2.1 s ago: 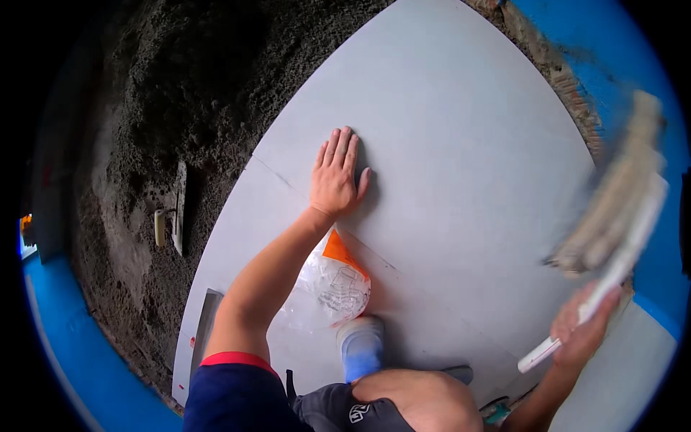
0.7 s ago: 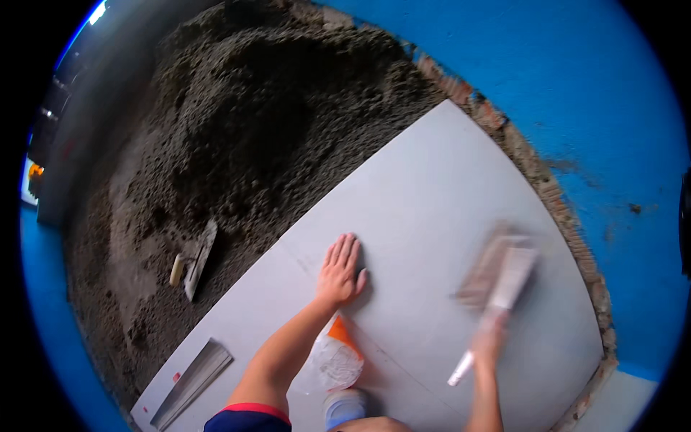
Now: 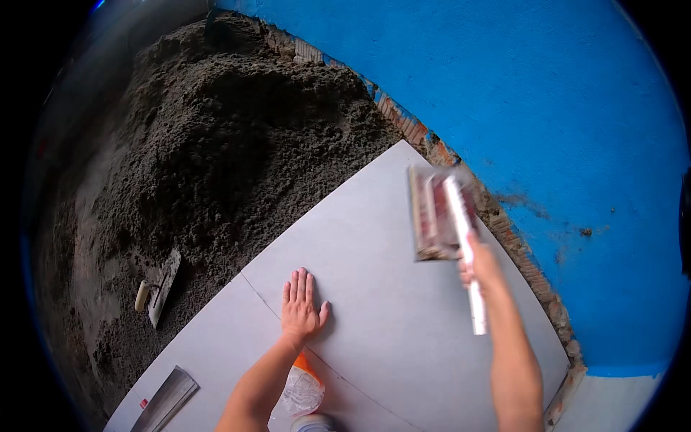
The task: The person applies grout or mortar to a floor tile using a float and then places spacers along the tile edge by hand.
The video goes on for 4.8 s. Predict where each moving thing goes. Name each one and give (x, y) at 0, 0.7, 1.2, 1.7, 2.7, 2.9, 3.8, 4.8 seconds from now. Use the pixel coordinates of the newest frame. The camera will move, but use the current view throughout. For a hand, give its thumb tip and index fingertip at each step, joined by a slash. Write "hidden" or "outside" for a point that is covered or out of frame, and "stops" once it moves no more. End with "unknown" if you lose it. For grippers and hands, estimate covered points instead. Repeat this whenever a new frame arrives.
rubber tile-beating float with white handle: (443, 213) (497, 143) (372, 253) (445, 295) (392, 341) (422, 333) (545, 407) (594, 398)
right hand: (475, 231)/(465, 259) (522, 207)/(504, 231) (386, 279)/(389, 290) (485, 346)/(471, 365) (417, 368)/(420, 380) (475, 375)/(469, 391) outside outside

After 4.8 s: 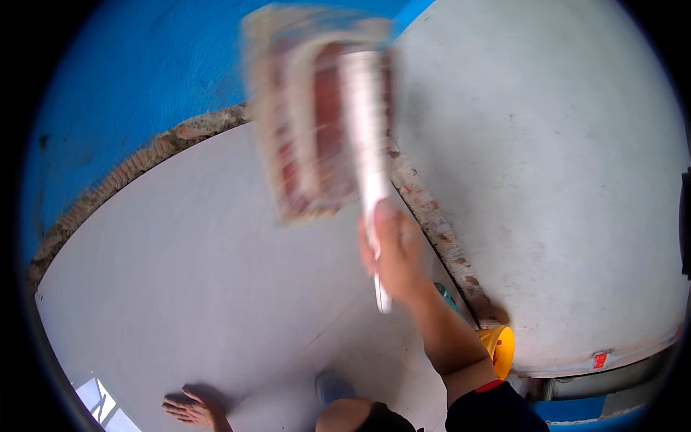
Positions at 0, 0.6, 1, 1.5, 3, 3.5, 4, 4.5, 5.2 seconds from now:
rubber tile-beating float with white handle: (321, 113) (347, 236) (441, 76) (287, 233) (201, 121) (172, 140) (149, 205) (202, 318) (243, 175)
left hand: (183, 388)/(162, 397) (185, 384)/(165, 394) (185, 389)/(166, 400) (187, 384)/(165, 392) (196, 387)/(172, 396) (196, 388)/(172, 397) (195, 389)/(171, 398) (195, 381)/(169, 395) (160, 420)/(137, 420)
right hand: (373, 214)/(355, 241) (378, 250)/(372, 274) (445, 137)/(424, 157) (313, 244)/(317, 275) (282, 205)/(279, 237) (227, 147)/(241, 183) (188, 192)/(211, 218) (234, 324)/(260, 323) (311, 237)/(296, 283)

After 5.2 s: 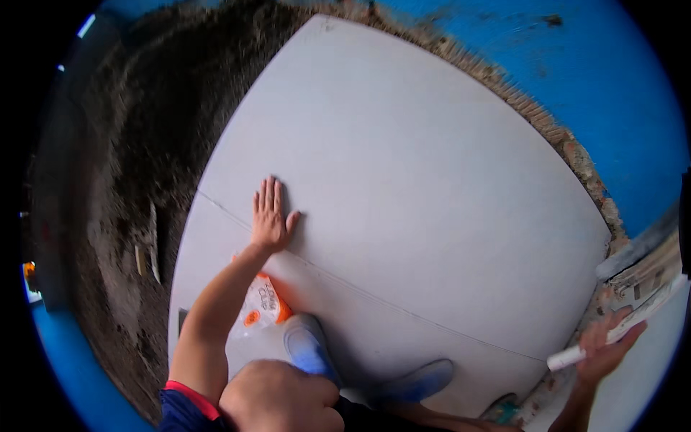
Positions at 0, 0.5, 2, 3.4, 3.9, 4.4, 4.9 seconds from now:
rubber tile-beating float with white handle: (646, 275) (470, 175) (543, 103) (375, 139) (407, 226) (409, 230) (568, 123)
left hand: (297, 211)/(277, 181) (300, 210)/(280, 178) (286, 186)/(254, 169) (249, 182)/(239, 171) (204, 191)/(209, 187) (204, 182)/(207, 181) (293, 190)/(272, 166)
right hand: (628, 322)/(603, 327) (528, 254)/(505, 286) (604, 178)/(575, 202) (399, 161)/(405, 195) (429, 261)/(426, 287) (432, 265)/(428, 293) (555, 225)/(521, 227)

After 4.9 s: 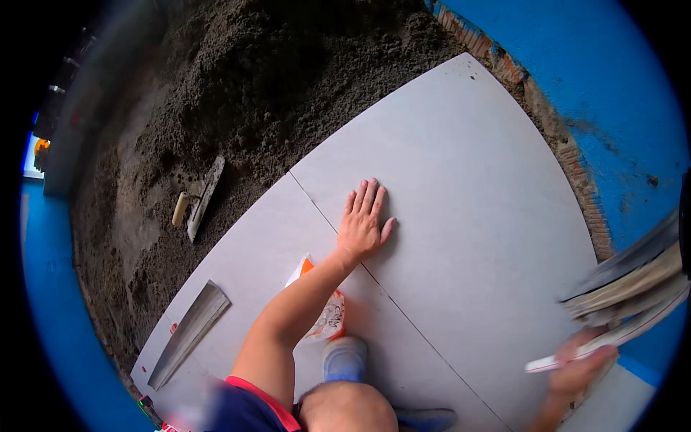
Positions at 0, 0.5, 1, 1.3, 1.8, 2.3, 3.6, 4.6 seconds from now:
rubber tile-beating float with white handle: (632, 281) (568, 234) (505, 236) (621, 186) (599, 71) (498, 184) (649, 332) (574, 405)
left hand: (393, 220)/(382, 187) (392, 220)/(376, 186) (392, 218)/(371, 184) (430, 225)/(407, 185) (430, 226)/(408, 186) (431, 223)/(412, 183) (458, 299)/(466, 268) (460, 292)/(472, 267)
right hand: (596, 341)/(574, 333) (569, 320)/(543, 333) (539, 280)/(520, 306) (607, 253)/(580, 260) (621, 153)/(598, 176) (526, 204)/(511, 231) (621, 383)/(603, 382) (547, 426)/(532, 419)

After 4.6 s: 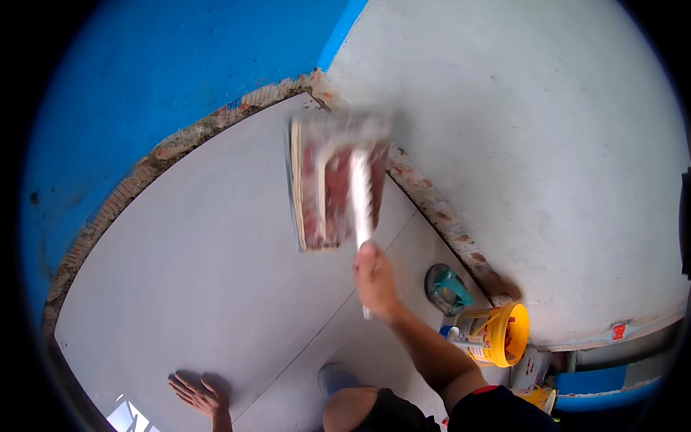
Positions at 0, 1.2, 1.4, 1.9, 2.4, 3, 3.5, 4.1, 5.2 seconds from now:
rubber tile-beating float with white handle: (339, 181) (391, 63) (342, 108) (289, 230) (316, 235) (304, 247) (308, 286) (319, 271) (231, 365)
blue cap height gauge with upright ruler: (449, 334) (449, 334) (449, 334) (449, 334) (449, 334) (449, 334) (449, 334) hidden (117, 258)
left hand: (200, 376)/(174, 374) (205, 379)/(178, 373) (209, 379)/(182, 372) (206, 379)/(179, 372) (206, 379)/(179, 372) (274, 367)/(222, 342) (288, 374)/(237, 342) (238, 372)/(211, 345) (164, 386)/(145, 393)
right hand: (360, 245)/(353, 261) (421, 108)/(401, 135) (354, 144)/(352, 159) (302, 245)/(307, 263) (356, 285)/(351, 290) (334, 254)/(343, 276) (335, 307)/(343, 320) (398, 282)/(402, 283) (130, 255)/(125, 247)

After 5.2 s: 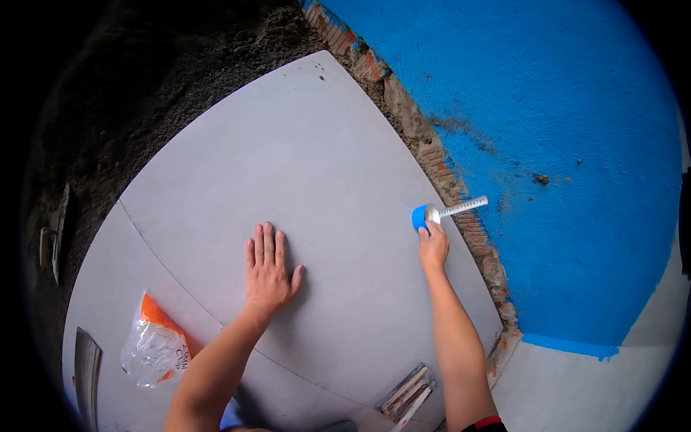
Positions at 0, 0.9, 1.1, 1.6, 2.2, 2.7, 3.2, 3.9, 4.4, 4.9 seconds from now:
rubber tile-beating float with white handle: (409, 394) (409, 394) (409, 394) (409, 394) (409, 394) (409, 394) (488, 386) (482, 251) (416, 201) (374, 167)
blue cap height gauge with upright ruler: (425, 218) (430, 205) (430, 204) (373, 143) (323, 80) stops
right hand: (424, 232)/(429, 225) (423, 237)/(436, 232) (418, 219)/(434, 212) (370, 155)/(381, 147) (396, 303)/(401, 292) (451, 353)/(450, 355) (494, 390)/(481, 392) (491, 285)/(472, 303) (434, 223)/(420, 248) (394, 189)/(383, 216)

